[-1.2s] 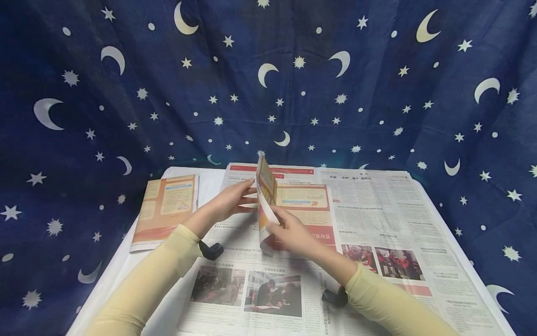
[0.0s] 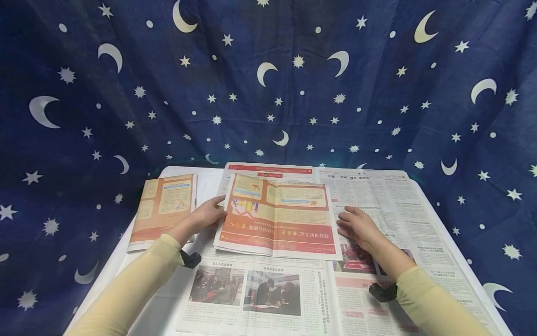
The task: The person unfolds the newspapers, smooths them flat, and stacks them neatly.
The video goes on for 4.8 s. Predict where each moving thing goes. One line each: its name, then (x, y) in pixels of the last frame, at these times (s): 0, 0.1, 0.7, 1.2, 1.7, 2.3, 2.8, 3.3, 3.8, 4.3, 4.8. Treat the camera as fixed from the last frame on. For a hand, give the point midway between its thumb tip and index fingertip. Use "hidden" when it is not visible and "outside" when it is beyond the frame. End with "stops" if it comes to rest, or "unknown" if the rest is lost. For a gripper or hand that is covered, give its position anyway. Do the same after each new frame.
newspaper with orange back page: (276, 217) (276, 217) (286, 220) (290, 223) (290, 224) (291, 226) (291, 227) (293, 228) (293, 226) (290, 219) (292, 207)
left hand: (226, 205) (227, 205) (234, 210) (237, 211) (234, 212) (241, 222) (241, 224) (243, 218) (242, 212) (240, 195) (239, 174)
right hand: (346, 211) (345, 212) (347, 217) (350, 221) (350, 221) (349, 221) (347, 230) (352, 229) (344, 216) (341, 196) (342, 184)

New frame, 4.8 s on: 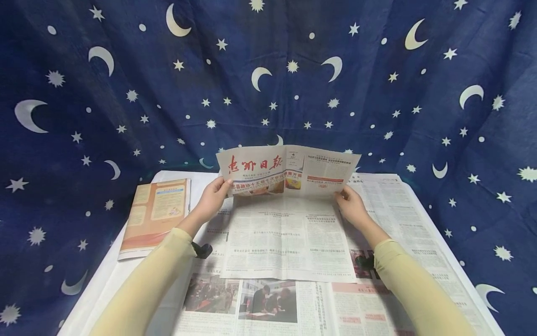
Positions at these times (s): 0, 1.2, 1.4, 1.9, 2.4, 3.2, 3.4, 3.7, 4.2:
newspaper with orange back page: (287, 211) (289, 210) (292, 217) (298, 231) (299, 237) stops
left hand: (234, 178) (238, 186) (240, 189) (245, 199) (246, 205) (250, 199) (274, 211) (303, 242) (304, 245)
right hand: (336, 187) (341, 190) (344, 194) (351, 204) (353, 213) (352, 213) (353, 214) (355, 219) (358, 231)

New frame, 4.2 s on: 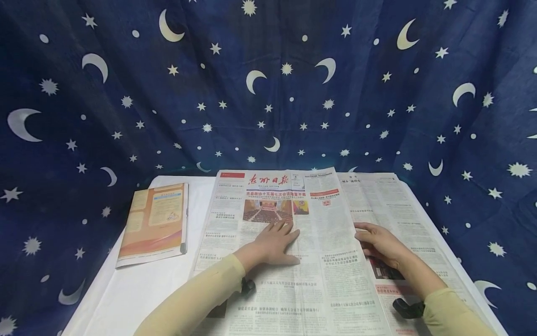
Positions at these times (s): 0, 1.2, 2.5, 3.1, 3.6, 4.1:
left hand: (302, 246) (303, 241) (318, 211) (301, 203) (262, 195) (225, 188)
right hand: (356, 230) (335, 221) (329, 221) (343, 221) (352, 227) (382, 227)

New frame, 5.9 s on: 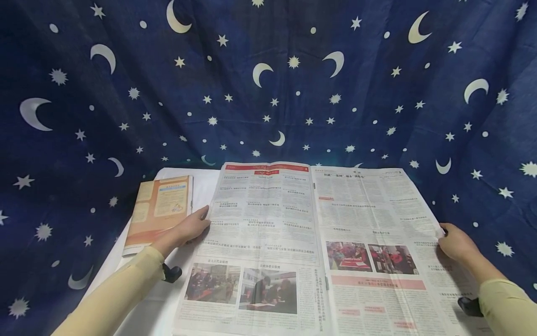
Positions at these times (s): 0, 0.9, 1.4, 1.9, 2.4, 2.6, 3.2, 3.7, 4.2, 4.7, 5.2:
newspaper with orange back page: (321, 238) (320, 238) (321, 238) (321, 238) (328, 246) stops
newspaper with orange back page: (159, 213) (159, 213) (159, 213) (159, 213) (159, 213) (159, 213) (159, 213) (164, 214) (163, 213) (167, 202) (202, 194)
left hand: (209, 215) (211, 216) (212, 216) (206, 214) (180, 198) (157, 204) (136, 225) (136, 228) (130, 225) (133, 210) (172, 199)

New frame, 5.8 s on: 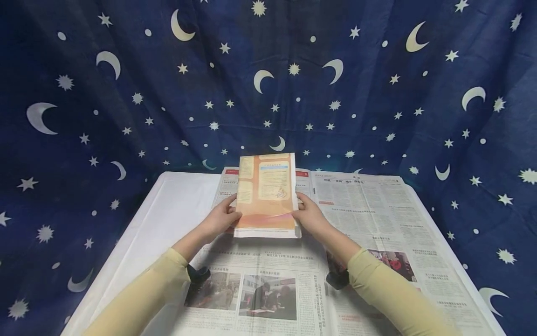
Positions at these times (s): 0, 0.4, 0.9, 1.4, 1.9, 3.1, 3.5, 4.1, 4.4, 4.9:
newspaper with orange back page: (267, 196) (292, 208) (295, 218) (295, 218) (294, 219) (292, 214) (284, 208) (266, 209) stops
left hand: (240, 204) (267, 210) (272, 218) (272, 222) (272, 230) (273, 231) (266, 194) (237, 175) (227, 182) (216, 199)
right hand: (293, 203) (320, 215) (324, 223) (324, 224) (323, 223) (319, 231) (300, 213) (252, 219) (275, 220) (331, 206)

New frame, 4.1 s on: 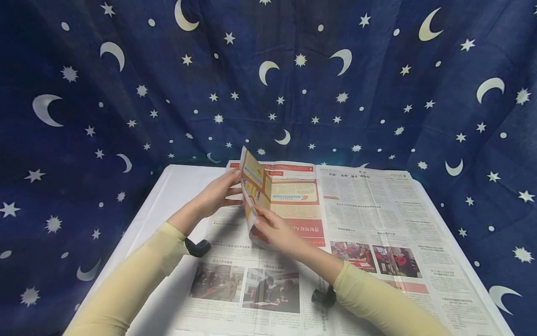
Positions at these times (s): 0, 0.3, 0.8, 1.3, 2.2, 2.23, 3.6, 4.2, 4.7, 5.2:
newspaper with orange back page: (270, 203) (269, 206) (270, 207) (270, 209) (290, 219) stops
left hand: (242, 169) (231, 176) (220, 193) (220, 201) (237, 209) (237, 209) (238, 211) (237, 207) stops
right hand: (256, 213) (280, 215) (336, 202) (334, 205) (347, 211) stops

